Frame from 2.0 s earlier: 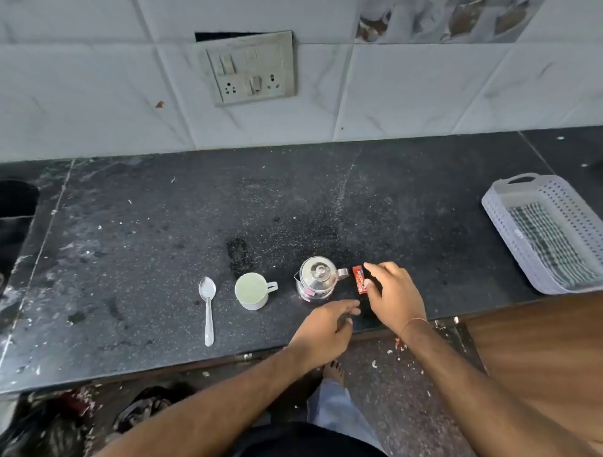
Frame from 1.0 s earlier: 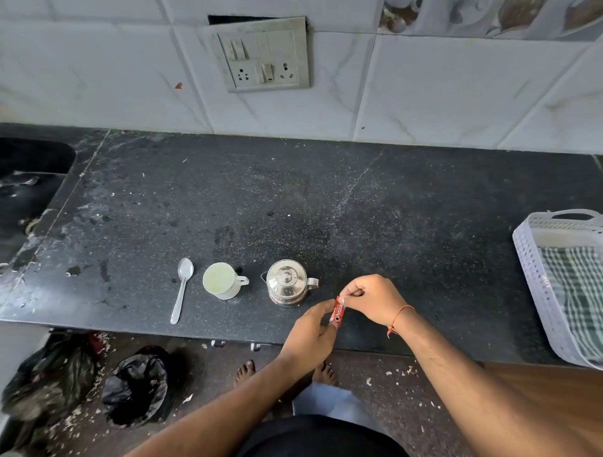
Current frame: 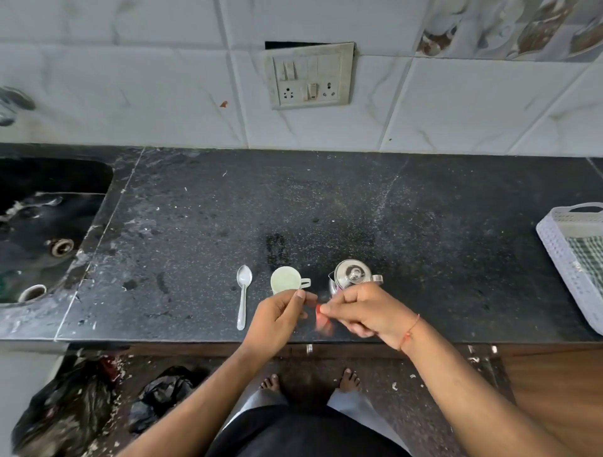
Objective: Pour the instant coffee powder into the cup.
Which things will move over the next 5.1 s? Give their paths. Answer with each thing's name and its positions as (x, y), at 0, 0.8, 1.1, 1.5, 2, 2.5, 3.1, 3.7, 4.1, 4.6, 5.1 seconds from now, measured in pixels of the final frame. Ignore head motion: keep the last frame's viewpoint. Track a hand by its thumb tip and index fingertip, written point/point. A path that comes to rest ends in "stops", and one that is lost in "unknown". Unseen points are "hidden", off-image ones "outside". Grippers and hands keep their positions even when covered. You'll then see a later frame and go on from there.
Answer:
red instant coffee sachet: (322, 319) (293, 318) (297, 311) (296, 299) (299, 305) (299, 300) (300, 288) (287, 291) (285, 290) (276, 287) (278, 277)
left hand: (300, 291)/(314, 299) (293, 296)/(292, 306) (297, 292)/(300, 295) (299, 283)/(305, 273) (301, 288)/(307, 283) (298, 279)/(304, 280) (296, 273)/(299, 271) (287, 280)/(291, 278) (284, 279)/(292, 278) (275, 274)/(277, 275) (271, 263)/(271, 265)
right hand: (327, 321)/(333, 326) (296, 308)/(299, 310) (298, 303)/(303, 305) (298, 294)/(304, 294) (299, 295)/(302, 294) (298, 284)/(300, 285) (301, 285)/(303, 287) (292, 293)/(294, 289) (292, 295)/(293, 292) (289, 295)/(287, 294) (295, 285)/(291, 282)

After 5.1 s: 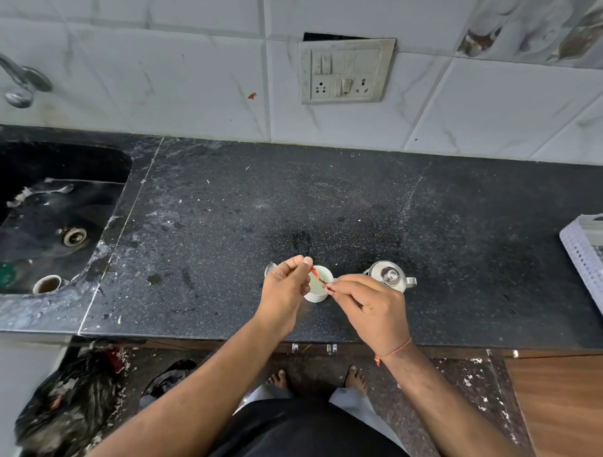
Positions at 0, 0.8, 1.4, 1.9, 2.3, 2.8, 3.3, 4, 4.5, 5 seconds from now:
left hand: (309, 263)/(310, 265) (311, 258)/(305, 258) (323, 273)/(321, 270) (318, 292)/(321, 279) (313, 276)/(317, 274) (312, 273)/(316, 271) (308, 270)/(315, 267) (312, 269)/(316, 266) stops
right hand: (338, 285)/(335, 283) (327, 272)/(330, 275) (320, 271)/(329, 273) (328, 277)/(331, 273) (327, 275)/(330, 276) (332, 274)/(325, 273) (327, 274)/(327, 277) (333, 268)/(333, 274) stops

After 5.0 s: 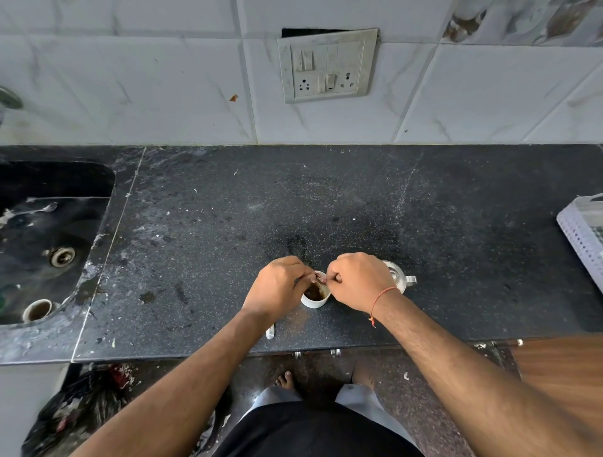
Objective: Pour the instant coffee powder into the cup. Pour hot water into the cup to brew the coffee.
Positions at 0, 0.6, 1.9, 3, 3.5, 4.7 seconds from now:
red instant coffee sachet: (319, 277) (320, 275) (318, 277) (342, 252) (292, 281) (168, 437)
left hand: (309, 274)/(312, 275) (309, 271)/(315, 272) (305, 276)/(309, 275) (338, 249)/(339, 249) (279, 276)/(292, 273) (168, 441)/(168, 441)
right hand: (328, 276)/(329, 280) (316, 277)/(324, 274) (332, 273)/(333, 281) (347, 257)/(344, 255) (300, 282)/(291, 279) (169, 439)/(170, 439)

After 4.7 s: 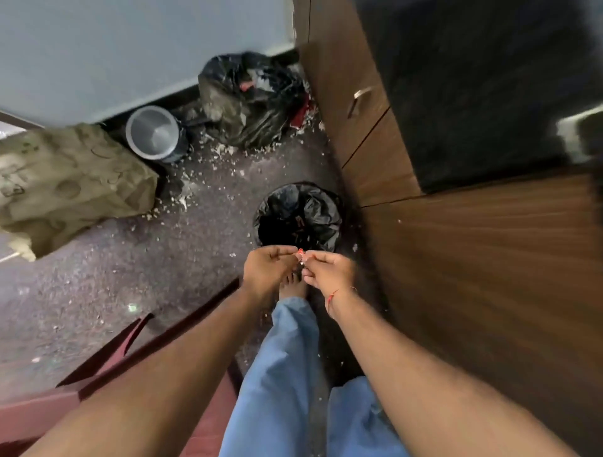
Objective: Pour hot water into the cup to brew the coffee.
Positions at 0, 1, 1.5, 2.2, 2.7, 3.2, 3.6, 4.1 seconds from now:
left hand: (299, 260)/(297, 257) (300, 276)/(285, 251) outside unknown
right hand: (301, 260)/(300, 259) (306, 241)/(300, 226) outside unknown

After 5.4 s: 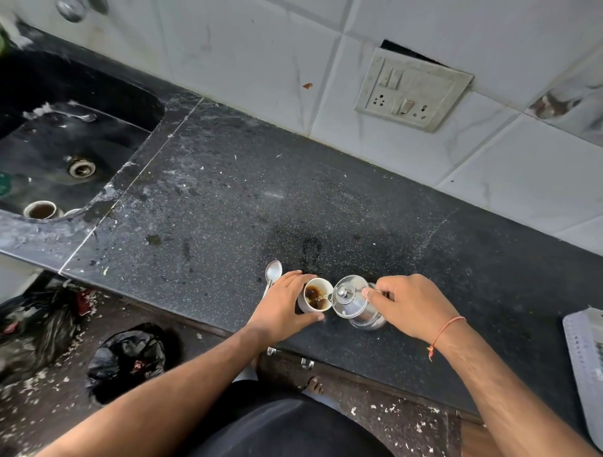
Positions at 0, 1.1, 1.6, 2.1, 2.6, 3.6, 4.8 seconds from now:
small steel kettle with lid: (358, 302) (372, 290) (382, 290) (382, 290) (373, 291) (366, 291) (361, 287)
right hand: (368, 288)/(392, 308) (382, 272)/(413, 294) (389, 271)/(420, 290) (388, 269)/(417, 288) (375, 271)/(400, 288) (364, 269)/(393, 281) (357, 261)/(378, 267)

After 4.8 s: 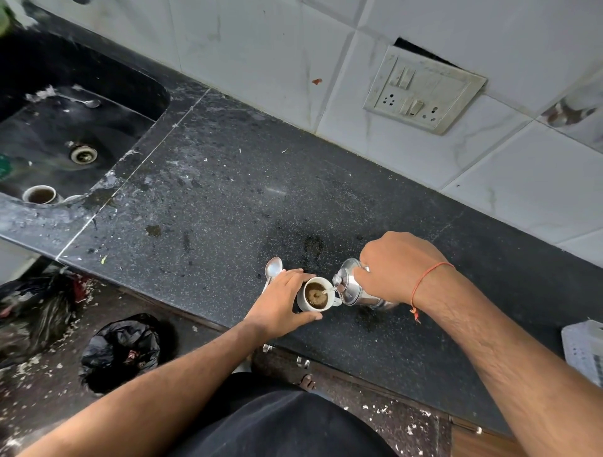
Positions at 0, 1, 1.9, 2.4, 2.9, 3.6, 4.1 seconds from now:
right hand: (360, 262)/(381, 270) (352, 260)/(371, 264) (348, 264)/(368, 266) (348, 263)/(366, 264) (349, 263)/(359, 264) (346, 260)/(360, 263) (352, 263)/(370, 269)

